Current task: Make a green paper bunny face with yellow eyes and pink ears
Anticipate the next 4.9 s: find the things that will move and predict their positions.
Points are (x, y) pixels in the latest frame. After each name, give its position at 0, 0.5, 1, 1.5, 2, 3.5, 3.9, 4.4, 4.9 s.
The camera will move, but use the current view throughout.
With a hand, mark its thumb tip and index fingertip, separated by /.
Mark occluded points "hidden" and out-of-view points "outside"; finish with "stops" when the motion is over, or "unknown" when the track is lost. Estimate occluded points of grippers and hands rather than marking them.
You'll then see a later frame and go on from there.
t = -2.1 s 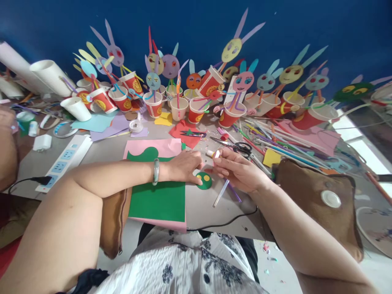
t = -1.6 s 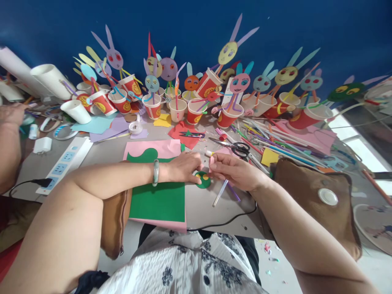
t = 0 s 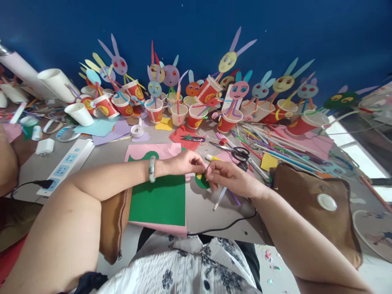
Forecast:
green paper face with yellow eyes: (202, 180) (208, 164) (212, 174) (212, 178) (210, 179) (209, 181) (209, 181) (219, 178) hidden
pink paper ear: (209, 170) (221, 156) (219, 158) (217, 160) (214, 163) (210, 167) (210, 165) hidden hidden
left hand: (211, 174)/(203, 172) (214, 166)/(196, 167) (214, 172)/(198, 175) (211, 175)/(198, 178) (210, 175)/(197, 178) (207, 176)/(198, 179) (211, 175)/(200, 179) (211, 177)/(211, 177) (208, 178)/(205, 178)
right hand: (207, 174)/(210, 178) (216, 158)/(219, 160) (213, 158)/(216, 161) (211, 161)/(213, 164) (209, 164)/(211, 168) (208, 170)/(209, 169) (207, 169)/(210, 166) (231, 151)/(233, 153) (212, 171)/(216, 173)

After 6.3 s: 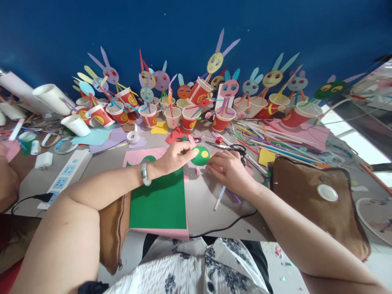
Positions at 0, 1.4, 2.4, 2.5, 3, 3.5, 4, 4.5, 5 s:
green paper face with yellow eyes: (200, 155) (200, 150) (205, 167) stops
pink paper ear: (192, 141) (189, 138) (200, 153) (200, 153) (199, 153) (200, 153) (200, 154) (200, 157) (199, 158)
pink paper ear: (198, 171) hidden (218, 155) (218, 155) (217, 155) (216, 157) (216, 157) (215, 158) (214, 159)
left hand: (200, 151)/(186, 158) (201, 146)/(190, 155) (210, 164)/(196, 167) (210, 165)/(196, 167) (210, 165)/(195, 169) (211, 166)/(196, 169) (211, 166)/(195, 169) (210, 169)/(197, 169) (210, 170)/(198, 169)
right hand: (208, 166)/(205, 167) (208, 163)/(209, 166) (214, 154)/(219, 154) (213, 155)/(219, 153) (212, 157)/(218, 149) (211, 158)/(217, 150) (211, 161)/(216, 151) (209, 161)/(216, 152) (207, 162)/(213, 153)

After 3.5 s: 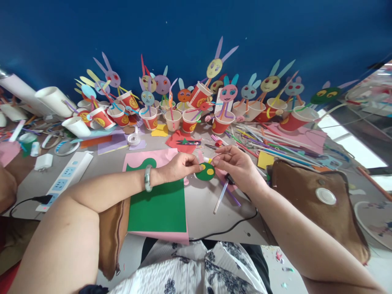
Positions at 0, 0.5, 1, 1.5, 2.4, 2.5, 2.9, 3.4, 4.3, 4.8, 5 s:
pink paper ear: (200, 156) (200, 157) (200, 159) (199, 160) hidden hidden hidden hidden (199, 164) (199, 164) hidden
left hand: (211, 169)/(196, 171) (211, 168)/(195, 172) (210, 172)/(197, 172) (210, 172)/(198, 172) (210, 176)/(200, 172) (210, 176)/(199, 172) (212, 179)/(200, 174) (205, 173)/(200, 171) stops
right hand: (211, 160)/(217, 152) (211, 164)/(216, 153) (209, 164)/(216, 155) (207, 165)/(213, 156) (208, 162)/(212, 163) (206, 164)/(210, 165) (214, 160)/(216, 162) (209, 162)/(212, 157) (214, 170)/(210, 172) (211, 170)/(209, 172) (209, 168)/(209, 171)

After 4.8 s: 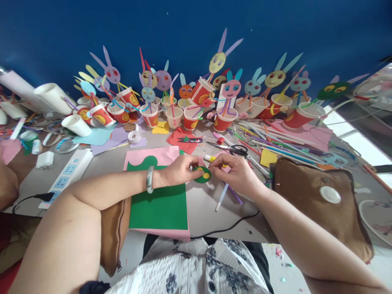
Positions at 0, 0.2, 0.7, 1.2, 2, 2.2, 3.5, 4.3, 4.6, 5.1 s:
green paper face with yellow eyes: (203, 174) (203, 174) (202, 173) (202, 173) (203, 171) (203, 171) (203, 175) (202, 175) (200, 182) (200, 181)
pink paper ear: hidden hidden (213, 163) (212, 164) (211, 162) (211, 162) (210, 163) (208, 163) (208, 169) (205, 169)
left hand: (206, 172)/(202, 172) (207, 172)/(204, 173) (210, 173)/(203, 171) (208, 172)/(203, 171) (211, 170)/(205, 169) (211, 170)/(206, 168) (213, 172)/(203, 169) (208, 168)/(204, 167) (206, 167)/(203, 164) (206, 163)/(204, 167)
right hand: (213, 168)/(211, 170) (211, 166)/(211, 169) (208, 165)/(210, 158) (214, 157)/(212, 152) (212, 156)/(212, 164) (212, 155)/(212, 163) (205, 167)/(215, 160) (205, 167)/(208, 172) (202, 175)/(206, 178) (201, 175)/(207, 178)

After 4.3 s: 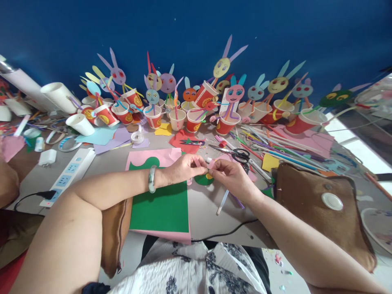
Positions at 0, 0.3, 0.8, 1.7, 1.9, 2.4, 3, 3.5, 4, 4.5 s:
green paper face with yellow eyes: (205, 178) (202, 184) (202, 183) (201, 183) (201, 182) (207, 172) (206, 171) (206, 166) stops
pink paper ear: (211, 166) (211, 172) (207, 172) (208, 173) (208, 172) (216, 159) (216, 158) (213, 151) stops
left hand: (211, 171)/(206, 170) (209, 169)/(206, 167) (209, 166)/(206, 169) (211, 172)/(206, 173) (211, 162)/(208, 169) (211, 162)/(205, 163) (208, 165)/(203, 166) (209, 161)/(202, 163) (206, 157)/(202, 163) (206, 156)/(202, 164)
right hand: (207, 169)/(211, 175) (204, 178)/(208, 181) (203, 177)/(209, 181) (204, 179)/(207, 182) (204, 177)/(208, 181) (211, 164)/(217, 170) (210, 163)/(215, 170) (211, 160)/(213, 171) (209, 161)/(212, 170) (213, 157)/(215, 169)

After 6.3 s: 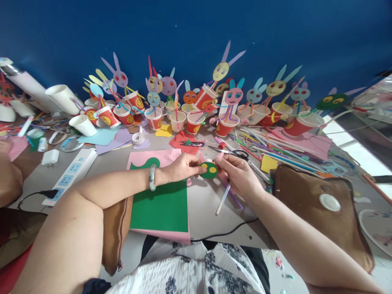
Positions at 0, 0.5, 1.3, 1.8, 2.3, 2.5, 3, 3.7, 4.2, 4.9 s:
left hand: (215, 173)/(201, 173) (213, 171)/(202, 173) (213, 170)/(203, 172) (213, 170)/(201, 173) (208, 159)/(200, 168) (208, 160)/(200, 168) (206, 159)/(200, 167) (211, 161)/(203, 168) (209, 165)/(203, 170) (209, 167)/(200, 170)
right hand: (215, 156)/(217, 165) (214, 157)/(216, 166) (214, 157)/(216, 167) (212, 161)/(215, 166) (212, 159)/(215, 167) (212, 160)/(215, 168) (213, 161)/(214, 166) (211, 163)/(214, 169) (210, 163)/(214, 172) (208, 165)/(212, 173)

